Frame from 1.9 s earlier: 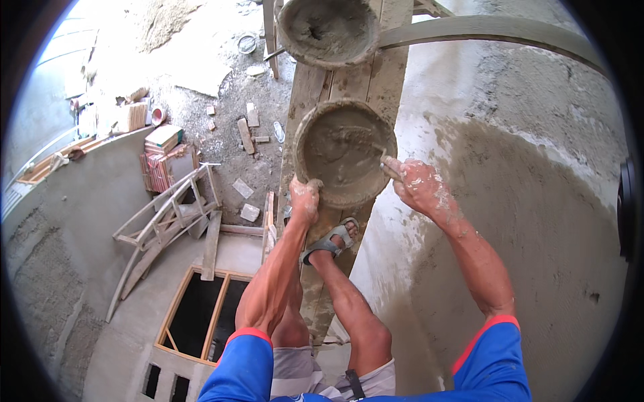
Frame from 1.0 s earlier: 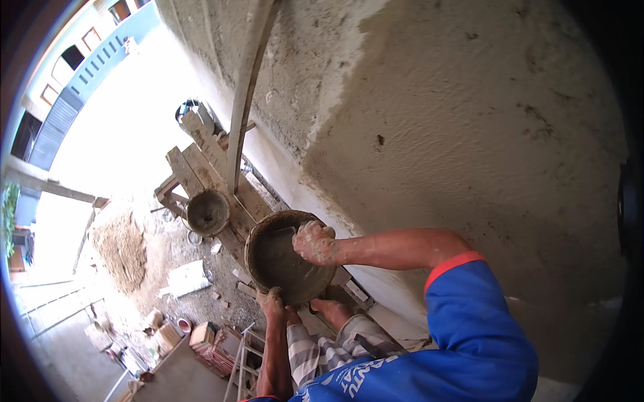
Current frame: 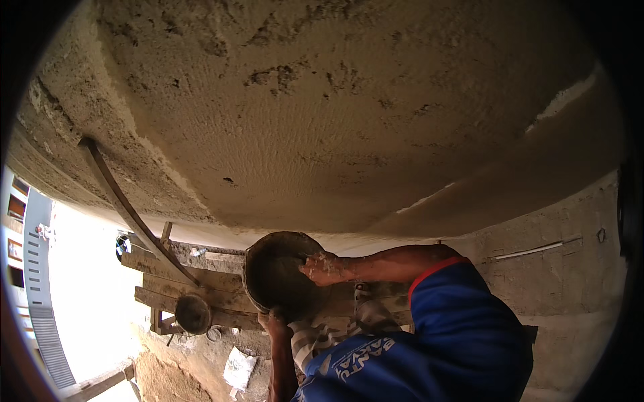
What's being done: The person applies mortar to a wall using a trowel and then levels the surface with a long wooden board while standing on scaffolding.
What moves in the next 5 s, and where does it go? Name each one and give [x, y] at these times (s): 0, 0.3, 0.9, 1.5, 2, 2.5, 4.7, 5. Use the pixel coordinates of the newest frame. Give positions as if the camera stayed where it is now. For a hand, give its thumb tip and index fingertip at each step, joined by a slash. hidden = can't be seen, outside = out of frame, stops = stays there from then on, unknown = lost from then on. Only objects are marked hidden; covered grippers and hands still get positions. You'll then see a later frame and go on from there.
mortar-coated bucket with wire handle: [286, 274] [321, 273] [368, 270] [399, 265] [394, 265] [406, 259] [389, 294] [370, 313]
wooden-handled trowel: [296, 264] [326, 290] [381, 272] [417, 256] [420, 254] hidden [425, 292] [408, 166]
left hand: [274, 306]/[270, 299] [306, 304]/[299, 296] [358, 303]/[358, 296] [387, 294]/[382, 289] [385, 297]/[380, 290] [395, 291]/[391, 286] [392, 326]/[382, 321] [375, 345]/[366, 340]
right hand: [312, 271]/[303, 270] [351, 294]/[342, 293] [400, 274]/[394, 272] [430, 249]/[424, 253] [434, 258]/[432, 256] [434, 280]/[430, 280] [458, 274]/[449, 257] [436, 184]/[426, 167]

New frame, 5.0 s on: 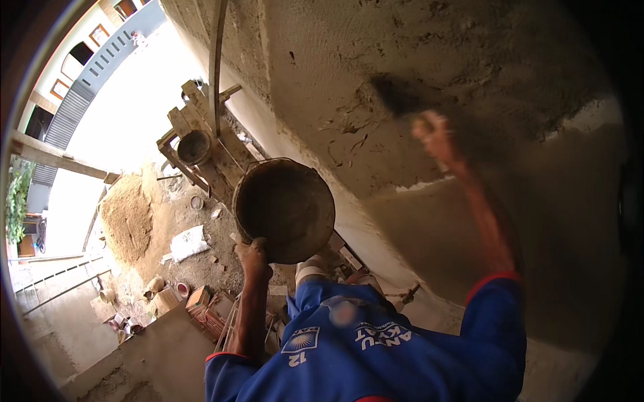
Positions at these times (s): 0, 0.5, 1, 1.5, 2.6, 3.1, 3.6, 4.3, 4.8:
mortar-coated bucket with wire handle: [284, 211] [306, 202] [304, 191] [281, 196] [338, 192] [326, 206] [374, 225] [359, 244] [376, 249]
wooden-handled trowel: [401, 100] [335, 176] [323, 196] [353, 89] [363, 200] [492, 83] [395, 223] [404, 267] [434, 231]
left hand: [260, 240]/[260, 230] [282, 228]/[280, 212] [280, 216]/[279, 202] [262, 226]/[259, 215] [308, 217]/[307, 204] [301, 234]/[300, 217] [347, 245]/[347, 232] [339, 270]/[335, 257] [352, 274]/[350, 257]
right hand: [417, 133]/[422, 124] [373, 190]/[368, 181] [363, 211]/[358, 195] [397, 105]/[399, 96] [406, 229]/[400, 203] [512, 133]/[516, 110] [414, 239]/[411, 230] [456, 276]/[448, 256] [472, 251]/[472, 233]

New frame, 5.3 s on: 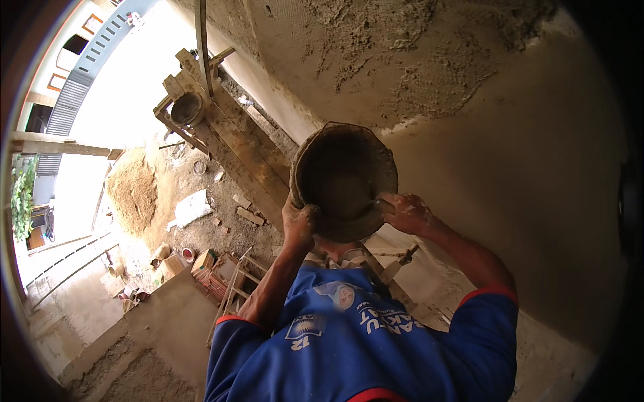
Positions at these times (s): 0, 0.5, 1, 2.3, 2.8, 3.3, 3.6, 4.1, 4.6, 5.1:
mortar-coated bucket with wire handle: [343, 183] [306, 176] [327, 184] [285, 184] [302, 180] [307, 172] [301, 173] [308, 176] [315, 172] [302, 173]
wooden-handled trowel: [358, 199] [354, 177] [375, 173] [401, 124] [323, 164] [318, 178] [318, 183] [354, 163] [324, 181] [319, 177]
left hand: [317, 203]/[317, 190] [286, 201]/[284, 187] [303, 204]/[305, 195] [270, 205]/[274, 201] [287, 200]/[286, 190] [293, 190]/[292, 179] [289, 190]/[288, 181] [294, 190]/[293, 181] [303, 185]/[302, 176] [290, 189]/[288, 182]
right hand: [388, 213]/[382, 199] [406, 192]/[403, 174] [416, 196]/[413, 180] [401, 154]/[407, 143] [346, 180]/[339, 170] [338, 191]/[335, 181] [344, 187]/[340, 177] [367, 179]/[368, 167] [336, 187]/[334, 182] [336, 187]/[336, 178]

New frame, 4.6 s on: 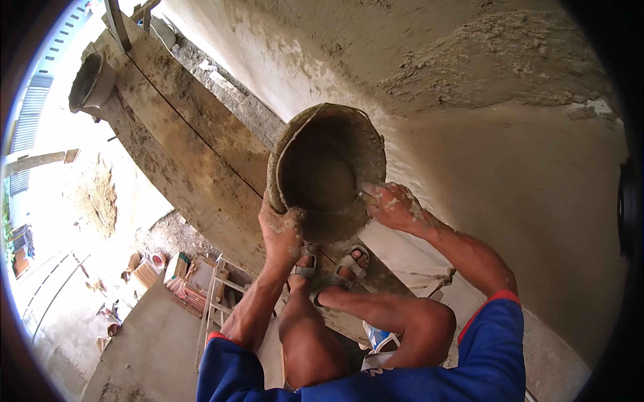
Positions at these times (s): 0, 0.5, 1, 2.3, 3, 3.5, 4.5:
mortar-coated bucket with wire handle: [326, 173] [291, 173] [249, 193] [284, 174] [284, 165] [227, 177] [265, 155]
wooden-handled trowel: [342, 188] [338, 186] [491, 121] [530, 124] [298, 180] [290, 183] [283, 169]
left hand: [297, 211]/[291, 183] [262, 219]/[256, 198] [220, 243]/[214, 227] [257, 215]/[250, 191] [261, 202]/[253, 179] [206, 226]/[198, 211] [243, 190]/[233, 169]
right hand: [373, 203]/[366, 189] [389, 216]/[387, 191] [488, 162]/[495, 145] [519, 176]/[529, 156] [333, 189]/[322, 175] [351, 197]/[340, 177] [313, 173]/[303, 163]

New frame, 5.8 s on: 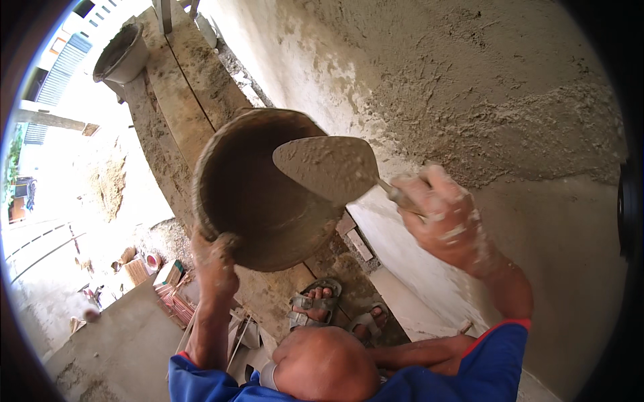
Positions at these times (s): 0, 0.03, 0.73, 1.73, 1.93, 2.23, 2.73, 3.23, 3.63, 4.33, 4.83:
mortar-coated bucket with wire handle: [269, 189] [275, 187] [270, 182] [310, 164] [337, 162] [303, 159] [265, 179] [299, 159] [269, 159] [174, 220] [218, 175]
wooden-handled trowel: [344, 173] [343, 166] [308, 192] [356, 147] [344, 187] [338, 170] hidden [338, 140] [283, 172] [291, 103] [280, 130]
left hand: [235, 235]/[229, 211] [242, 232]/[236, 205] [233, 232]/[228, 207] [266, 211]/[260, 171] [283, 202]/[280, 159] [253, 212]/[247, 171] [234, 224]/[226, 187] [260, 203]/[250, 159] [237, 202]/[226, 163] [159, 268]/[149, 252] [200, 222]/[186, 196]
right hand: [415, 205]/[406, 181] [411, 201]/[401, 178] [380, 218]/[377, 192] [396, 178]/[384, 162] [380, 209]/[370, 189] [417, 220]/[415, 180] [595, 100]/[590, 81] [377, 166]/[369, 151] [327, 190]/[320, 169] [346, 106]/[348, 97] [385, 120]/[368, 97]

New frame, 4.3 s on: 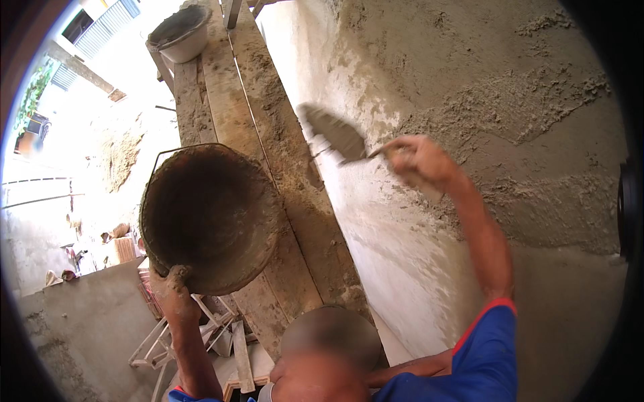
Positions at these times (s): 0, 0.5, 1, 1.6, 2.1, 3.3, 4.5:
mortar-coated bucket with wire handle: [210, 219] [272, 191] [338, 174] [243, 174] [231, 190] [267, 147] [418, 184]
wooden-handled trowel: [350, 143] [348, 169] [339, 198] [290, 150] [442, 61] [341, 117] [395, 203]
left hand: [184, 263]/[174, 244] [244, 230]/[234, 201] [296, 204]/[290, 164] [207, 224]/[194, 205] [202, 238]/[189, 212] [222, 197]/[215, 167] [367, 210]/[371, 159]
right hand: [399, 160]/[398, 150] [436, 184]/[428, 161] [365, 216]/[360, 197] [360, 179]/[362, 151] [470, 95]/[472, 81] [449, 173]/[438, 121] [416, 228]/[410, 207]

